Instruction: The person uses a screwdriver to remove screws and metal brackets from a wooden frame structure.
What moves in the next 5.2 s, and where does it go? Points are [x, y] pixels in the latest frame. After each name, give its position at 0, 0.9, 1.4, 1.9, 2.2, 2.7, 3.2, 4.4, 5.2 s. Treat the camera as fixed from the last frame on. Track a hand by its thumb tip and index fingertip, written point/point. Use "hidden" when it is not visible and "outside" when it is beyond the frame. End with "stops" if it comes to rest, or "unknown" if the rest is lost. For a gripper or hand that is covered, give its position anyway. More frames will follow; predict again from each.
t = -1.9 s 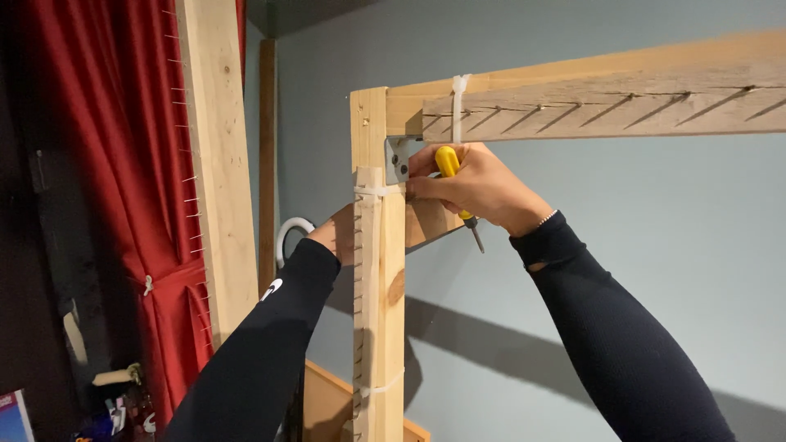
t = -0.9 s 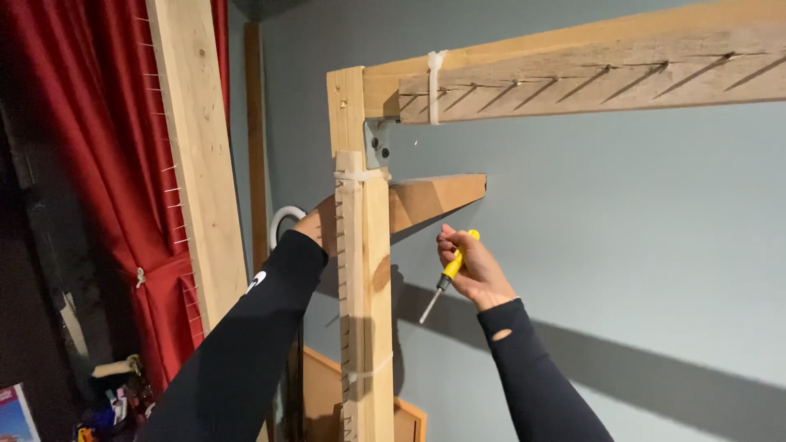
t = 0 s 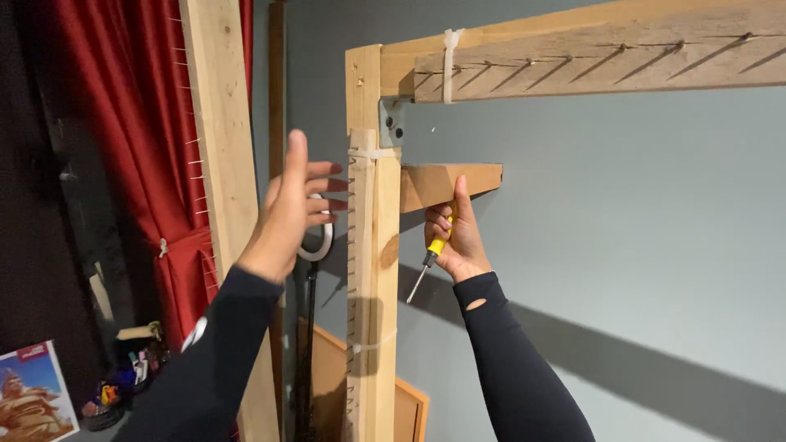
yellow-handled screwdriver: [431, 255] [465, 260] [547, 342] outside outside hidden hidden hidden hidden
wooden block with metal end: [436, 184] [505, 194] [591, 271] outside outside outside outside hidden hidden
left hand: [309, 147]/[335, 167] [384, 218]/[353, 202] [419, 299]/[414, 282] [544, 413]/outside outside outside outside unknown
right hand: [466, 179]/[445, 192] [514, 194]/[497, 214] [588, 281]/[570, 296] outside outside outside unknown

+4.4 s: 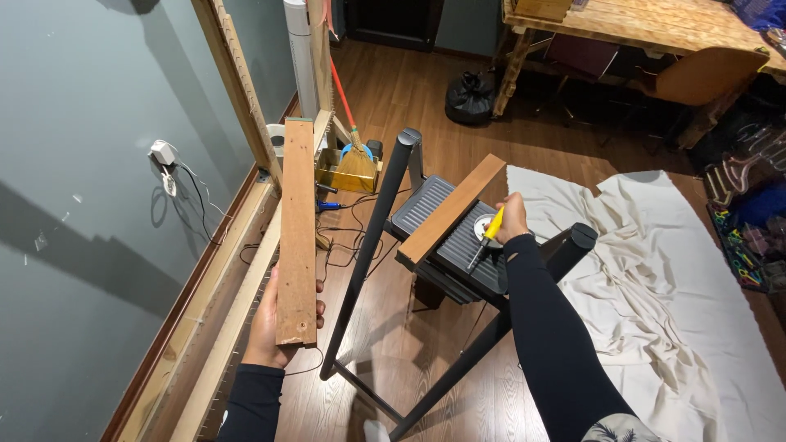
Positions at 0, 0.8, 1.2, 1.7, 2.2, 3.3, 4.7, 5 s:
yellow-handled screwdriver: [488, 237] [475, 229] [463, 217] stops
wooden block with metal end: [298, 227] [306, 218] [318, 214] [327, 219] [321, 226] [319, 230] [263, 312] [200, 350]
plain wooden block: [452, 210] [452, 210] [452, 210] [455, 204] [448, 207] [444, 203] [341, 313] [254, 352]
left hand: [272, 270]/[311, 271] [284, 261]/[323, 264] [296, 257]/[331, 258] [303, 258]/[339, 260] [300, 265]/[333, 266] [298, 269]/[331, 269] [236, 378]/[260, 333] [187, 421]/[207, 366]
right hand: [506, 194]/[499, 204] [488, 209]/[498, 209] [475, 230]/[474, 239] [429, 234]/[409, 236] [411, 233]/[408, 238] [436, 229]/[418, 247] [376, 363]/[359, 358] [317, 386]/[303, 385]

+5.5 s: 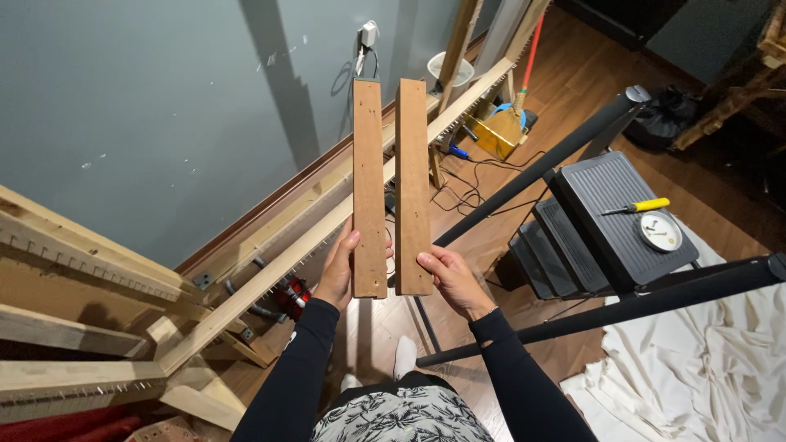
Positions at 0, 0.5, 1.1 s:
wooden block with metal end: [368, 188] [359, 192] [380, 234]
plain wooden block: [413, 187] [388, 186] [403, 236]
left hand: [356, 232]/[358, 210] [348, 231]/[348, 217] [373, 262]/[370, 253]
right hand: [421, 256]/[408, 253] [399, 250]/[386, 246] [404, 283]/[393, 283]

